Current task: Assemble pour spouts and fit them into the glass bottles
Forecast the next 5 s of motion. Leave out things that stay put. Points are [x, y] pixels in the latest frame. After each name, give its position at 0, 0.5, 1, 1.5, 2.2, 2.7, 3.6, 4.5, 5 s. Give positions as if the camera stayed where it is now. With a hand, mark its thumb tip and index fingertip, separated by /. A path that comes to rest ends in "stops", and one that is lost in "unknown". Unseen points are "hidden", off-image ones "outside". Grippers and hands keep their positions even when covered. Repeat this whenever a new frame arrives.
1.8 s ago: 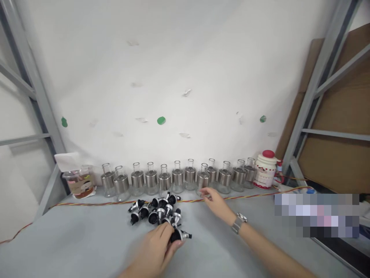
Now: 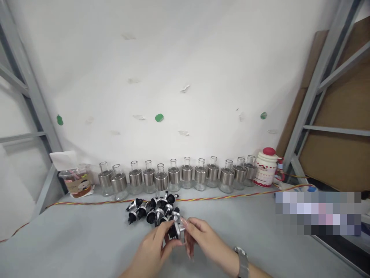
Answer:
silver pour spout: [178, 231] [175, 230] [176, 242] [177, 244] [176, 240] [177, 240] [169, 227] [176, 238] [176, 249]
black spout stopper: [172, 232] [169, 233] [172, 249] [173, 251] [172, 249] [173, 248] [165, 235] [171, 242] [171, 257]
black spout lever: hidden hidden hidden hidden hidden hidden hidden [186, 230] [183, 240]
left hand: [177, 241]/[174, 227] [173, 234]/[171, 238] [180, 250]/[181, 227] [179, 251]/[180, 227] [178, 249]/[177, 236] [182, 247]/[178, 241] [174, 231]/[171, 227] [173, 247]/[178, 233] [179, 256]/[181, 248]
right hand: [184, 218]/[185, 235] [183, 220]/[185, 238] [184, 228]/[187, 242] [183, 225]/[189, 240] [183, 225]/[188, 238] [182, 222]/[189, 234] [199, 206]/[198, 212] [182, 235]/[182, 236] [180, 244]/[180, 243]

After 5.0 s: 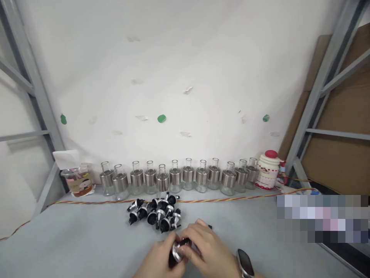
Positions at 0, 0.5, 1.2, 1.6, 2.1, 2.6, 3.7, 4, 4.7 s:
silver pour spout: [177, 251] [177, 252] [179, 262] [180, 265] [180, 266] [180, 270] [179, 273] [181, 270] [179, 248]
black spout stopper: [172, 259] [174, 260] hidden hidden hidden hidden hidden hidden [171, 250]
black spout lever: [184, 242] [183, 245] [181, 249] [182, 247] [182, 247] [184, 251] [184, 254] hidden hidden
left hand: [180, 258]/[182, 250] [176, 255]/[178, 253] [192, 271]/[185, 267] [185, 272]/[184, 268] [187, 272]/[183, 270] [185, 277]/[182, 273] [188, 275]/outside outside [186, 259]/[180, 247]
right hand: [181, 245]/[181, 245] [183, 238]/[182, 247] [179, 252]/[183, 247] [179, 252]/[184, 249] [182, 251]/[181, 248] [180, 253]/[184, 251] [181, 253]/[183, 252] [187, 244]/[188, 256] [197, 208]/[199, 211]

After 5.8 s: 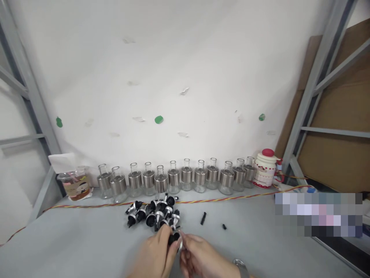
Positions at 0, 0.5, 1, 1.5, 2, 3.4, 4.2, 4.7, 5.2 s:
silver pour spout: [180, 243] [178, 246] [179, 237] [182, 248] [179, 230] [199, 199] [205, 197] stops
black spout stopper: [173, 239] [174, 238] [174, 237] [177, 246] [168, 228] [198, 203] stops
small black spout cap: [224, 226] [224, 226] [224, 226] [224, 226] [224, 226] [224, 226] [224, 226] [221, 206] hidden
silver pour spout: hidden hidden hidden hidden hidden [163, 222] [166, 223] [167, 223] [167, 234]
black spout stopper: hidden hidden hidden hidden hidden hidden [162, 228] [163, 229] [163, 243]
left hand: [175, 238]/[174, 244] [174, 236]/[175, 249] [174, 229]/[177, 240] [175, 239]/[178, 248] [164, 216]/[167, 227] [166, 226]/[163, 225] [163, 228]/[163, 219] [165, 229]/[164, 222] [167, 237]/[165, 233]
right hand: [181, 225]/[179, 247] [182, 256]/[178, 263] [185, 246]/[179, 248] [185, 260]/[189, 269] [180, 241]/[177, 247] [198, 204]/[198, 210] [222, 199]/[218, 197] [215, 207]/[214, 207] [208, 197]/[205, 197]

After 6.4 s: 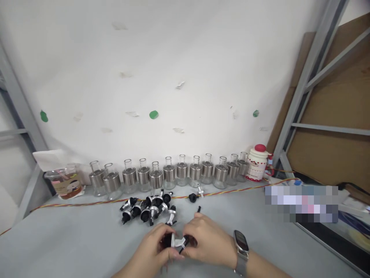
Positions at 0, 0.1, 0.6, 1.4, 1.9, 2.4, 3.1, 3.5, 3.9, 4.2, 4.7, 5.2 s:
silver pour spout: [177, 242] [180, 243] [170, 237] [166, 222] [178, 245] [184, 249] [172, 229] [176, 235] [180, 232] [174, 233] [174, 243] [169, 236]
black spout stopper: [167, 241] [169, 243] [165, 238] [159, 229] [176, 258] hidden hidden [170, 240] [173, 232] [168, 233] [170, 241] [167, 237]
black spout lever: [184, 243] [187, 242] [178, 232] [171, 217] [180, 230] [179, 234] [193, 216] [200, 208] stops
left hand: [181, 254]/[178, 239] [182, 254]/[179, 240] [168, 219]/[176, 239] [163, 209]/[171, 220] [182, 247]/[177, 246] [193, 257]/[187, 263] [181, 234]/[179, 226] [174, 247]/[171, 222] [174, 238]/[174, 236] [168, 229]/[168, 242] [172, 232]/[173, 245] [167, 228]/[172, 238]
right hand: [182, 253]/[187, 247] [181, 253]/[187, 246] [183, 233]/[178, 236] [199, 198]/[195, 190] [180, 235]/[173, 227] [182, 237]/[176, 236] [198, 197]/[196, 203] [181, 220]/[185, 230] [178, 216]/[181, 233] [179, 232]/[176, 241] [177, 254]/[180, 262] [183, 247]/[175, 242]

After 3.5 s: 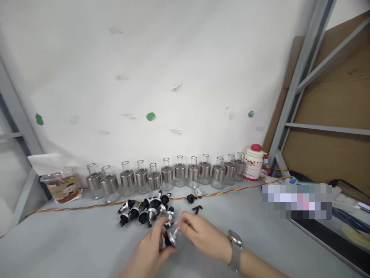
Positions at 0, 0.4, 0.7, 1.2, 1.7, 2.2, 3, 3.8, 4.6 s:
silver pour spout: [173, 236] [176, 232] [169, 234] [169, 243] [166, 237] [169, 243] [191, 215] stops
black spout stopper: [168, 241] [170, 233] [165, 234] [168, 242] [165, 239] [167, 240] [163, 221] [206, 190] [198, 202]
silver and black pour spout: [170, 213] [170, 213] [170, 213] [170, 213] [170, 213] [170, 213] [170, 213] [170, 215] [172, 224]
left hand: [172, 248]/[169, 223] [172, 240]/[172, 237] [165, 231]/[166, 244] [170, 233]/[171, 247] [165, 229]/[170, 239] [165, 234]/[168, 242] [163, 215]/[161, 228] [168, 237]/[174, 219] [164, 229]/[166, 227]
right hand: [179, 221]/[183, 230] [175, 217]/[178, 234] [176, 233]/[174, 242] [175, 255]/[178, 263] [180, 248]/[173, 243] [176, 251]/[178, 263] [181, 220]/[176, 200] [207, 190]/[204, 187] [184, 233]/[176, 214]

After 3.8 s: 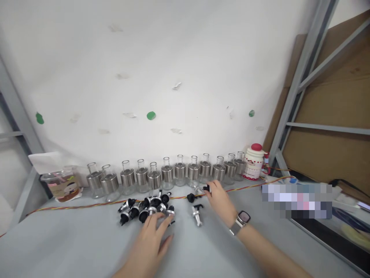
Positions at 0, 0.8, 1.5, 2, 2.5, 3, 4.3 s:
black spout stopper: [206, 189] [198, 201] stops
silver and black pour spout: [171, 214] [172, 222] [173, 226] [172, 235] [172, 237] [175, 237] [173, 243]
left hand: [168, 235]/[174, 218] [165, 228]/[166, 226] [167, 226]/[169, 217] [166, 228]/[170, 229] [167, 233]/[170, 229] [169, 234]/[164, 232] [169, 229]/[165, 244]
right hand: [207, 189]/[204, 186] [184, 232]/[176, 213] [175, 235]/[178, 240] [172, 250]/[181, 252] [174, 256]/[168, 227] [176, 251]/[170, 228] [170, 255]/[179, 256]

